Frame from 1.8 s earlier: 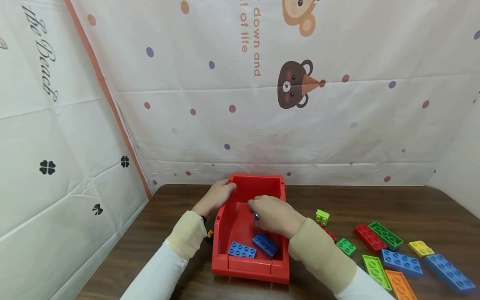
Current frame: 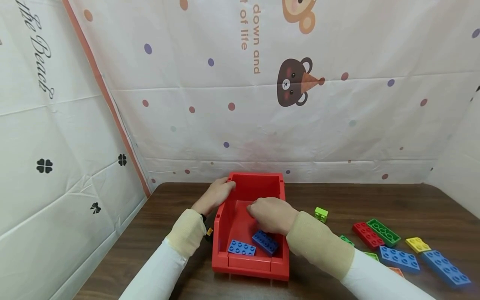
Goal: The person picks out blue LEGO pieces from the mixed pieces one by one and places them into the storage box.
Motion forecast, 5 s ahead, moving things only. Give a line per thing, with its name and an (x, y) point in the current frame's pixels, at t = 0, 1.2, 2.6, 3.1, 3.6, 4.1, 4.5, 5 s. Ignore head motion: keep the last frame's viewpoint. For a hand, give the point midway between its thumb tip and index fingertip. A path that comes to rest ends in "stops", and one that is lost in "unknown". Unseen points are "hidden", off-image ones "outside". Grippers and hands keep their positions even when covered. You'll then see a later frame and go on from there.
right hand: (255, 226) (259, 230) (251, 224) (248, 222) (251, 217) (263, 206) (275, 203) (284, 196)

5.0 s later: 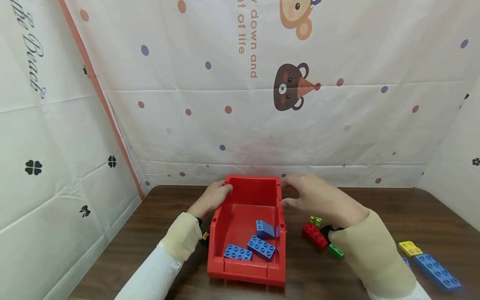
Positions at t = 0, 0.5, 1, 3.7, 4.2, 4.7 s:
medium blue LEGO brick: (406, 262) (406, 262) (406, 262) (406, 262) (406, 262) (390, 261)
right hand: (280, 200) (299, 195) (311, 193) unknown

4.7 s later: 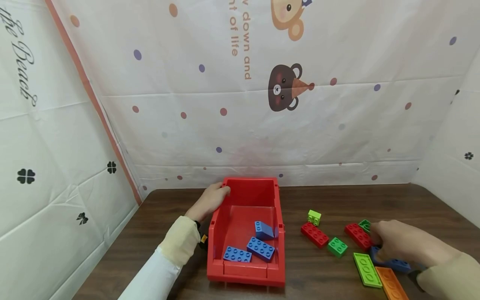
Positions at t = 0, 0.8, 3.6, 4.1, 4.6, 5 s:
medium blue LEGO brick: (390, 261) (390, 260) (362, 230) (356, 226) (343, 221) (326, 214)
right hand: (383, 257) (385, 259) (361, 234) (354, 231) (342, 226) (326, 218)

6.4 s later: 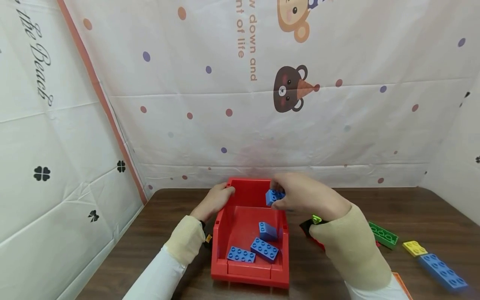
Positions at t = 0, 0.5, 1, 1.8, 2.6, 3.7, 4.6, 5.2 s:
medium blue LEGO brick: (277, 197) (270, 199) (266, 201) (263, 197) (260, 204) (258, 209) (259, 212) (261, 215)
right hand: (273, 204) (266, 206) (263, 206) (260, 203) (258, 210) (257, 216) (260, 217) (262, 219)

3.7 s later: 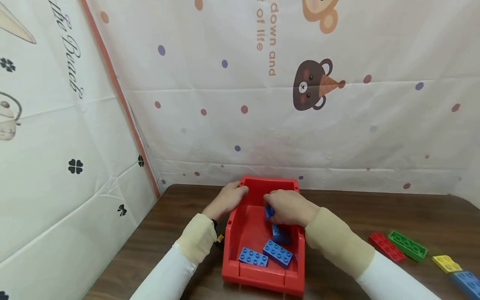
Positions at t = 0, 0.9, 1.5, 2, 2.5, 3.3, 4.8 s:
medium blue LEGO brick: (271, 212) (272, 215) (274, 219) (274, 222) (273, 223) (281, 224) (281, 224)
right hand: (270, 219) (272, 220) (275, 222) (279, 225) (279, 225) (273, 222) (261, 211)

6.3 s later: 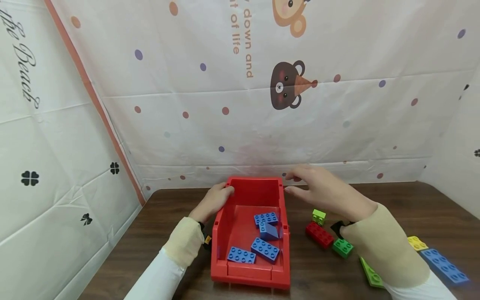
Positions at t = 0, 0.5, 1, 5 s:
right hand: (287, 189) (306, 195) (324, 198) unknown

